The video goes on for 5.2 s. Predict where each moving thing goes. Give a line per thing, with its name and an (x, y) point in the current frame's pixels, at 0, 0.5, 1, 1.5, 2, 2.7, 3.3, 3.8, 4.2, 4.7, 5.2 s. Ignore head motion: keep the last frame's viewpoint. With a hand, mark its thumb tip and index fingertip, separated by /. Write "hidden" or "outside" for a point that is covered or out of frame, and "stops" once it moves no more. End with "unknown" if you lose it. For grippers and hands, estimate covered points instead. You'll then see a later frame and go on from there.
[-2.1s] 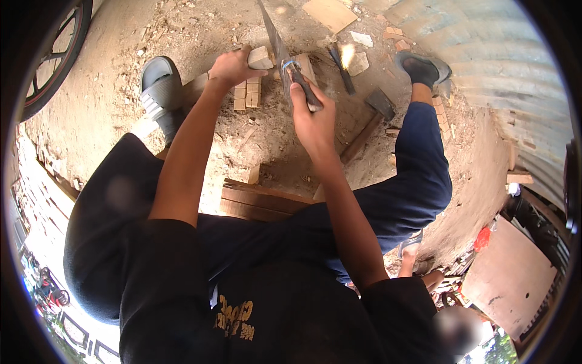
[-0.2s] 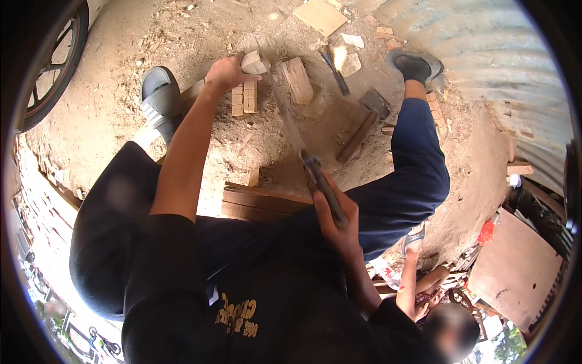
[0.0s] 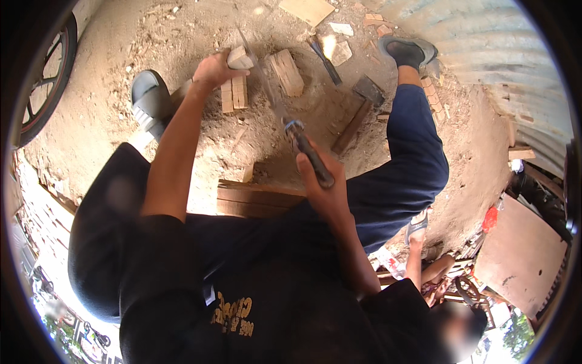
hand saw with dark handle: (284, 114) (294, 143) (308, 110) (267, 70) (262, 65) (266, 80) (260, 64) (264, 98) (258, 75) (259, 86) (255, 86)
right hand: (307, 176)/(308, 157) (297, 186)/(302, 159) (307, 157)/(315, 135) (265, 108)/(274, 95) (258, 107)/(267, 89) (266, 121)/(275, 104) (264, 108)/(269, 91) (264, 130)/(269, 112) (262, 125)/(269, 105) (251, 122)/(268, 95) (251, 136)/(267, 110)

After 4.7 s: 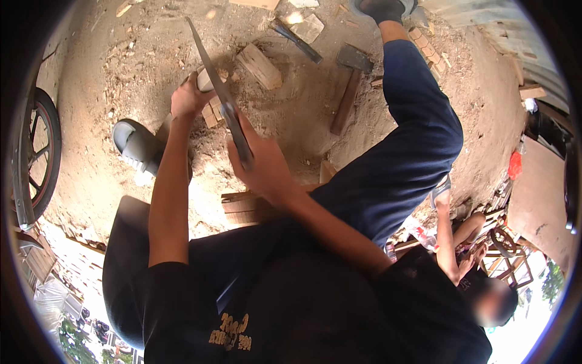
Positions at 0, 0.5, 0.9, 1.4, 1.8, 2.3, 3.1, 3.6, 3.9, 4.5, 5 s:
hand saw with dark handle: (223, 96) (219, 98) (223, 74) (225, 94) (228, 117) (212, 76) (217, 84) (239, 120) (201, 61) (238, 72) (348, 93)
long pale wooden plank: (174, 119) (166, 115) (171, 113) (169, 122) (171, 124) (173, 118) (171, 119) (168, 119) (168, 115) (169, 108) (170, 114)
left hand: (217, 87)/(197, 74) (214, 86)/(195, 73) (216, 87)/(196, 71) (224, 87)/(199, 76) (225, 87)/(199, 73) (226, 87)/(201, 72) (224, 85)/(199, 74) (219, 87)/(196, 76) (210, 81)/(193, 72) stops
right hand: (227, 135)/(236, 102) (231, 150)/(240, 116) (229, 128)/(236, 100) (234, 130)/(238, 109) (235, 151)/(237, 133) (228, 124)/(231, 103) (230, 133)/(238, 103) (246, 156)/(250, 128) (204, 104)/(211, 79) (243, 104)/(252, 80) (384, 110)/(372, 114)

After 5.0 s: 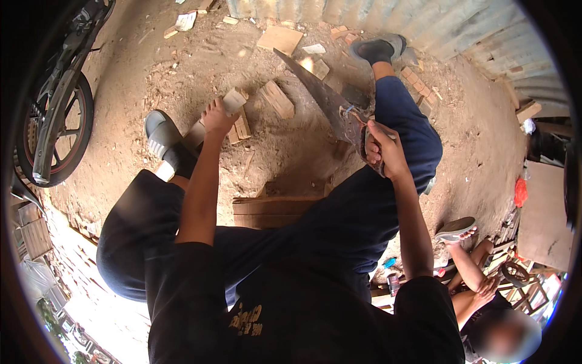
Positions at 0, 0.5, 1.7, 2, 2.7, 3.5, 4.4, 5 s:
hand saw with dark handle: (339, 111) (343, 104) (343, 99) (338, 99) (340, 102) (286, 116) (256, 131) (277, 147)
left hand: (238, 115)/(219, 100) (235, 115)/(215, 100) (235, 117)/(229, 100) (242, 112)/(235, 98) (253, 111)/(236, 92) (252, 113)/(231, 99) (253, 111)/(232, 97) (244, 102)/(229, 96)
right hand: (368, 122)/(360, 128) (363, 115)/(357, 124) (364, 115)/(355, 120) (359, 115)/(351, 120) (358, 117)/(351, 120) (299, 147)/(305, 136) (259, 177)/(274, 155) (279, 179)/(288, 158)

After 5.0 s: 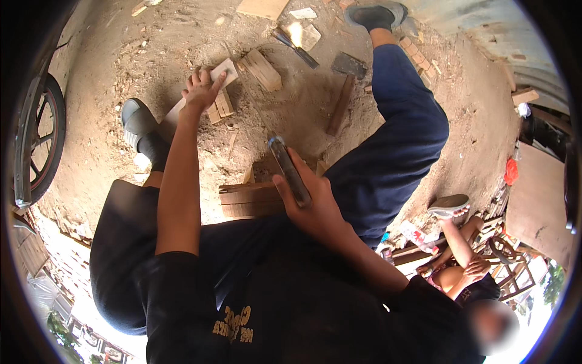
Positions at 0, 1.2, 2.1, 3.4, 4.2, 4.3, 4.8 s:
hand saw with dark handle: (267, 130) (259, 101) (279, 116) (278, 137) (268, 113) (267, 114) (269, 119)
right hand: (272, 169)/(281, 142) (268, 146)/(277, 120) (297, 160)/(306, 137) (281, 186)/(292, 157) (268, 165)/(281, 137) (269, 165)/(282, 138) (280, 168)/(288, 142)

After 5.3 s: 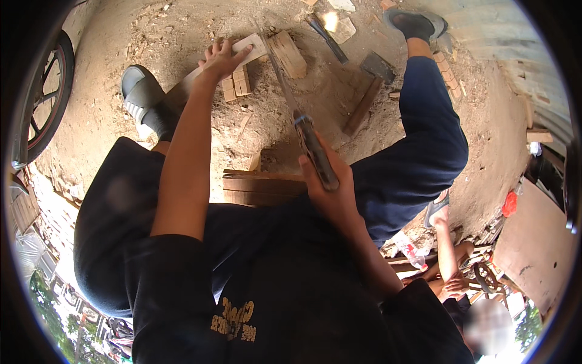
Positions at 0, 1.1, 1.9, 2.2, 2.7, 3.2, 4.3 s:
hand saw with dark handle: (295, 107) (284, 92) (283, 100) (274, 97) (289, 119) (286, 100) (280, 100)
left hand: (252, 50)/(231, 38) (251, 54)/(231, 40) (254, 61)/(228, 47) (252, 60)/(227, 45) (245, 59)/(224, 44) (246, 61)/(226, 42) (258, 66)/(240, 45)
right hand: (299, 149)/(308, 123) (286, 119)/(288, 94) (287, 153)/(297, 118) (281, 162)/(289, 127) (293, 169)/(300, 134) (276, 166)/(290, 128) (286, 162)/(305, 119)

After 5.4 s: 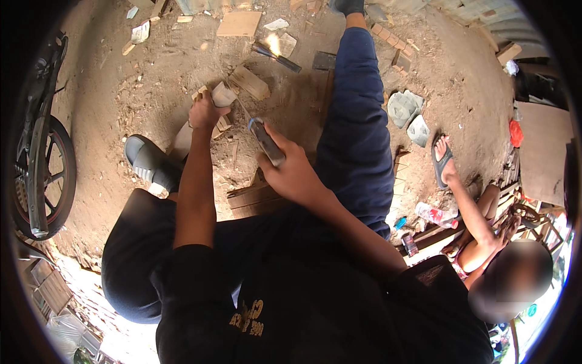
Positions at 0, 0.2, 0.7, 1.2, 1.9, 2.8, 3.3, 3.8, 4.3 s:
hand saw with dark handle: (248, 116) (261, 140) (263, 125) (275, 135) (304, 110) (260, 137) (247, 126) (258, 126) (246, 131)
short chunky wood block: (250, 83) (250, 83) (243, 75) (243, 75) (256, 65) stops
right hand: (265, 161)/(271, 125) (276, 184)/(281, 147) (276, 171)/(282, 144) (293, 174)/(297, 148) (325, 139)/(330, 126) (278, 181)/(282, 153) (261, 181)/(267, 148) (275, 170)/(278, 139) (261, 181)/(265, 149)

